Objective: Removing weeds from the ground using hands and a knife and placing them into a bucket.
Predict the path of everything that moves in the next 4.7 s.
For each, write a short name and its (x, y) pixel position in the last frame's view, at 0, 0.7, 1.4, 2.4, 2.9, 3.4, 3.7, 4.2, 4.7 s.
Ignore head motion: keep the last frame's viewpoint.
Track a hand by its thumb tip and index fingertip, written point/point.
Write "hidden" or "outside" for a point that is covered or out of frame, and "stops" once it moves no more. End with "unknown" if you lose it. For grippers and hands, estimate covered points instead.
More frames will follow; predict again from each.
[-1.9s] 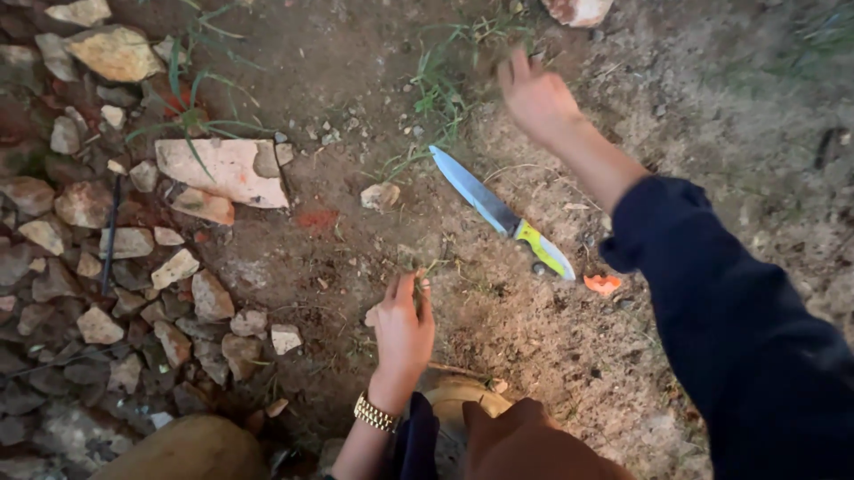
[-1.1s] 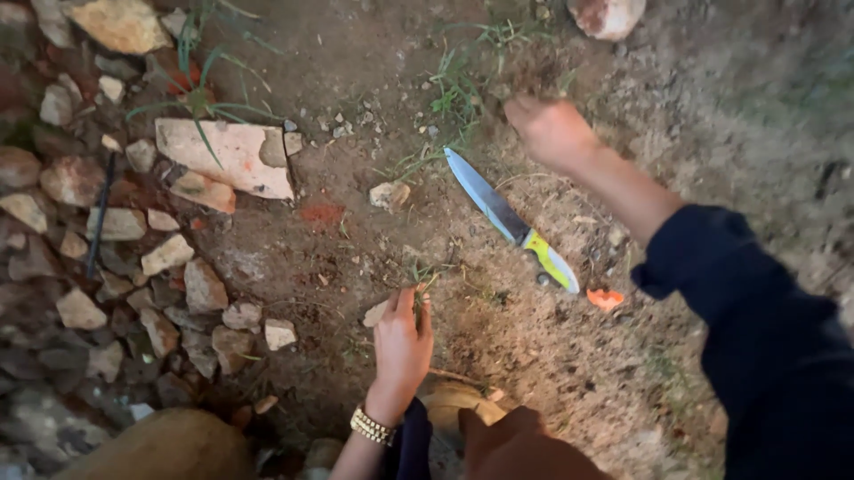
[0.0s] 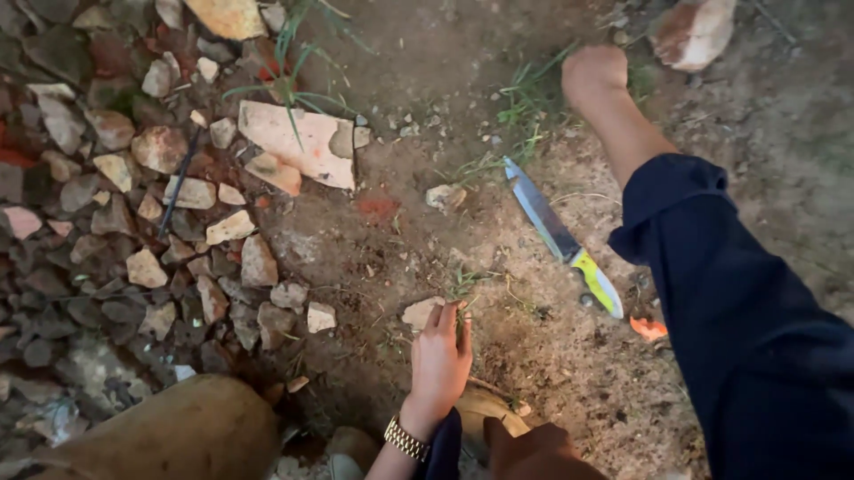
small bunch of grass stems: (460, 319) (474, 316) (468, 308) (471, 321) (471, 316) (474, 308) (476, 304) (471, 298) (461, 291)
handful of long green grass weeds: (558, 64) (604, 106) (586, 92) (500, 102) (503, 76) (525, 68) (485, 111) (499, 140) (490, 194)
left hand: (467, 318)/(461, 307) (478, 318)/(472, 301) (474, 314)/(468, 301) (477, 320)/(470, 305) (477, 317)/(469, 304) (475, 301)/(465, 290) (482, 300)/(472, 282) (476, 300)/(467, 284) (466, 296)/(456, 276)
right hand: (580, 76)/(583, 75) (592, 108)/(599, 110) (571, 110)/(580, 103) (519, 121)/(505, 93) (515, 89)/(517, 86) (531, 105)/(536, 87) (495, 121)/(511, 116) (515, 157)/(513, 152) (514, 185)/(499, 173)

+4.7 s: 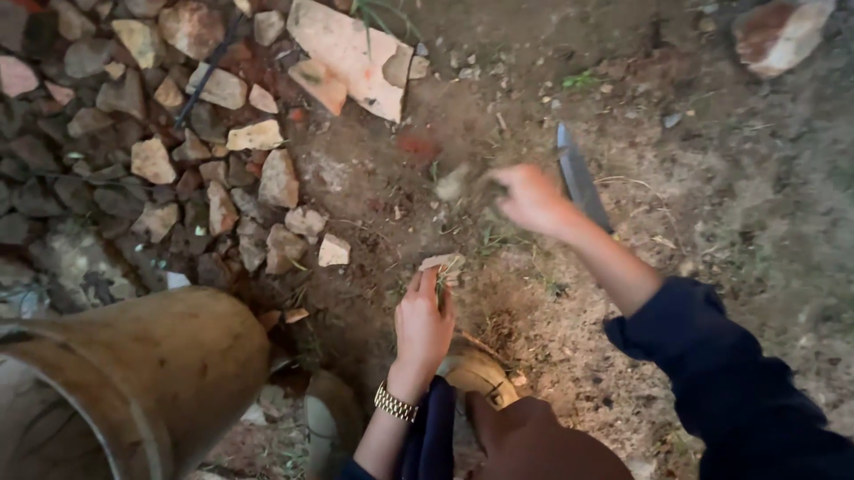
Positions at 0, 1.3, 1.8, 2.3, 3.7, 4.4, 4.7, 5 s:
large pale broken tile: (352, 56) (352, 56) (352, 56) (395, 43) (390, 100) stops
small round grey-beige stone: (452, 184) (389, 192) stops
small bunch of grass stems: (442, 281) (434, 280) (425, 272) (417, 269) (427, 271) (442, 283) (433, 281) (441, 283)
handful of long green grass weeds: (491, 191) (491, 175) (362, 63) outside outside outside outside outside
left hand: (446, 287)/(439, 266) (437, 280)/(431, 269) (431, 277)/(422, 267) (420, 268)/(415, 262) (432, 274)/(421, 258) (446, 285)/(437, 266) (435, 282)/(425, 268) (447, 288)/(434, 269)
right hand: (504, 190)/(492, 177) (488, 187)/(497, 181) (389, 73)/(367, 51) outside (442, 9)/outside outside unknown

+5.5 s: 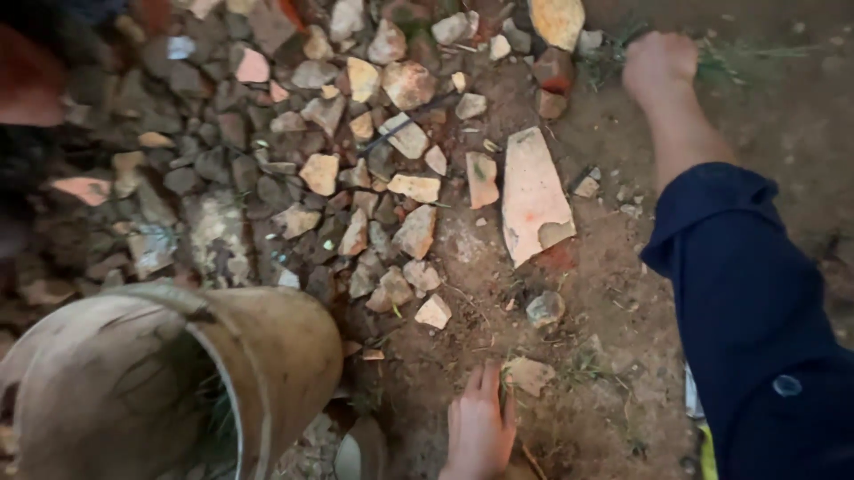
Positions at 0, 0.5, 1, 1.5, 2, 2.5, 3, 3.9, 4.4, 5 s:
knife with yellow-green handle: (695, 407) (695, 407) (695, 407) (695, 407) (694, 316) (693, 277) (696, 275) (521, 186) (391, 233) (58, 355)
dirty white plastic bucket: (160, 387) (160, 387) (160, 387) (160, 387) (160, 387) (160, 387) (63, 405) (44, 463) outside outside
small bunch of grass stems: (506, 383) (521, 411) (471, 371) outside hidden hidden hidden hidden hidden hidden
handful of long green grass weeds: (699, 59) (712, 61) (700, 144) outside (136, 386) (225, 299) (245, 284) hidden hidden hidden
left hand: (508, 392)/(496, 366) (529, 417)/(516, 385) (480, 377)/(465, 345) outside (2, 360)/outside (205, 369)/(214, 264) (238, 363)/(237, 358) (174, 418)/(201, 397) outside outside
right hand: (643, 64)/(645, 59) (651, 61)/(654, 54) (632, 170)/(639, 152) (98, 329)/outside (494, 247)/(489, 224) (663, 312)/(712, 299) (692, 315)/(712, 312) (554, 246)/(575, 240) unknown

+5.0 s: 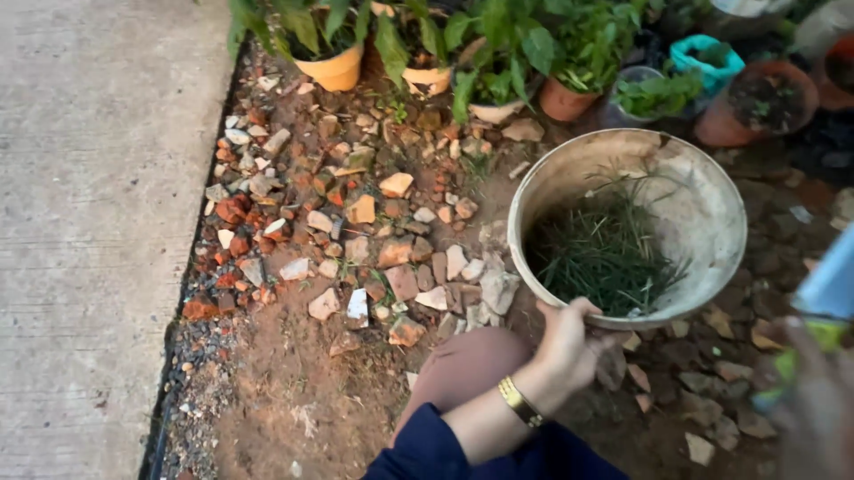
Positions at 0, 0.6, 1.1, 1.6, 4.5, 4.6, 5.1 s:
knife with yellow-green handle: (814, 313) outside (746, 245) (504, 158) (473, 109) stops
dirty white plastic bucket: (627, 229) (444, 199) (266, 244) (291, 164) (361, 114) (361, 114) (358, 104)
small tuft of weed sprigs: hidden hidden hidden (474, 187) (533, 153) (534, 163) (533, 181)
left hand: (593, 309)/(574, 289) (383, 266)/(411, 234) (282, 310)/(309, 279) (334, 246)/(344, 238) (345, 213)/(352, 209) (352, 190)/(357, 185) (353, 181)/(357, 177)
right hand: (790, 322)/(785, 327) (804, 295)/(806, 304) (730, 269)/(730, 280) (541, 181)/(560, 177) (537, 159)/(533, 151) (533, 173)/(533, 167) (533, 195)/(532, 193)

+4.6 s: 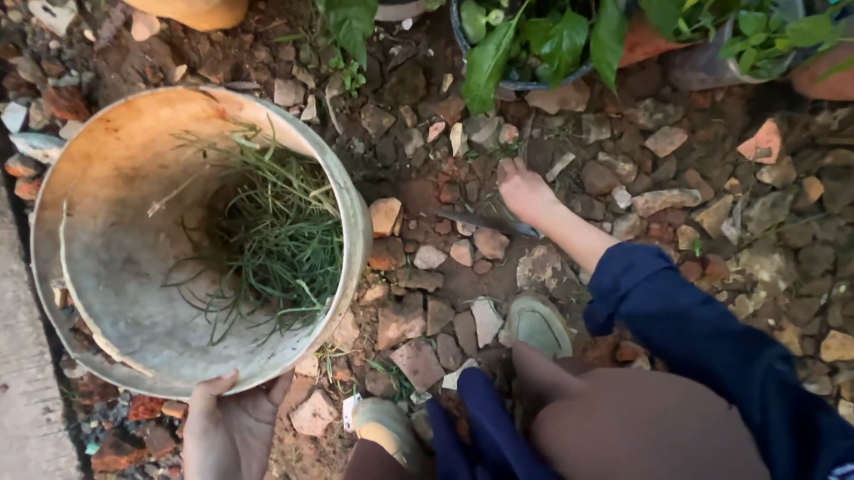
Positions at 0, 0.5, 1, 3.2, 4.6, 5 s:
dirty white plastic bucket: (201, 243) (191, 240) (192, 252) (193, 236) (233, 234) (234, 234)
small tuft of weed sprigs: (504, 165) (502, 190) (516, 167) (524, 116) (604, 120) (581, 131)
left hand: (231, 371)/(230, 315) (228, 367)/(228, 310) (221, 378)/(234, 330) (248, 461)/(247, 403) (255, 371)/(255, 326) (261, 370)/(250, 325)
right hand: (508, 186)/(505, 175) (507, 216)/(505, 213) (504, 188)/(517, 182) (511, 124)/(527, 118) (593, 123)/(600, 118) (578, 136)/(581, 117)

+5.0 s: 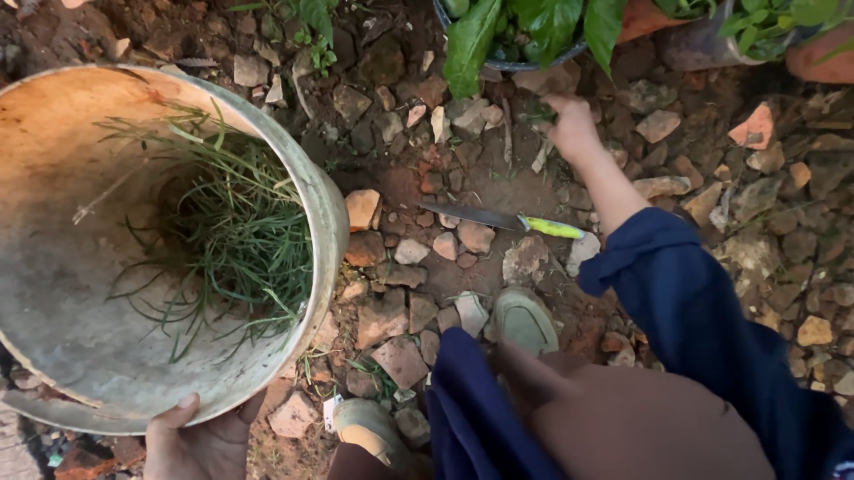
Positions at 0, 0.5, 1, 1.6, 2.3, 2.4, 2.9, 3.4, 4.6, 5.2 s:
dirty white plastic bucket: (160, 249) (153, 252) (151, 258) (130, 274) (133, 290) (123, 294) (96, 314) (80, 288) (121, 296) (111, 308)
small tuft of weed sprigs: (544, 117) (571, 101) (555, 101) (530, 118) (488, 115) (460, 107) (349, 45) (331, 54) hidden hidden
dry grey-brown leaf: hidden hidden hidden hidden hidden hidden hidden (302, 2) (127, 329) (127, 329)
left hand: (195, 393)/(189, 342) (182, 394)/(177, 341) (183, 401)/(182, 349) (167, 411)/(170, 359) (160, 432)/(178, 384) (156, 439)/(171, 385) (136, 447)/(172, 396) (122, 433)/(152, 384) (148, 442)/(141, 401) (132, 456)/(151, 409)
right hand: (542, 123)/(544, 102) (559, 108)/(570, 94) (548, 108)/(553, 96) (529, 124)/(525, 116) (495, 110)/(496, 106) (466, 108)/(465, 102) (361, 52)/(361, 47) (325, 45)/(320, 38) outside outside

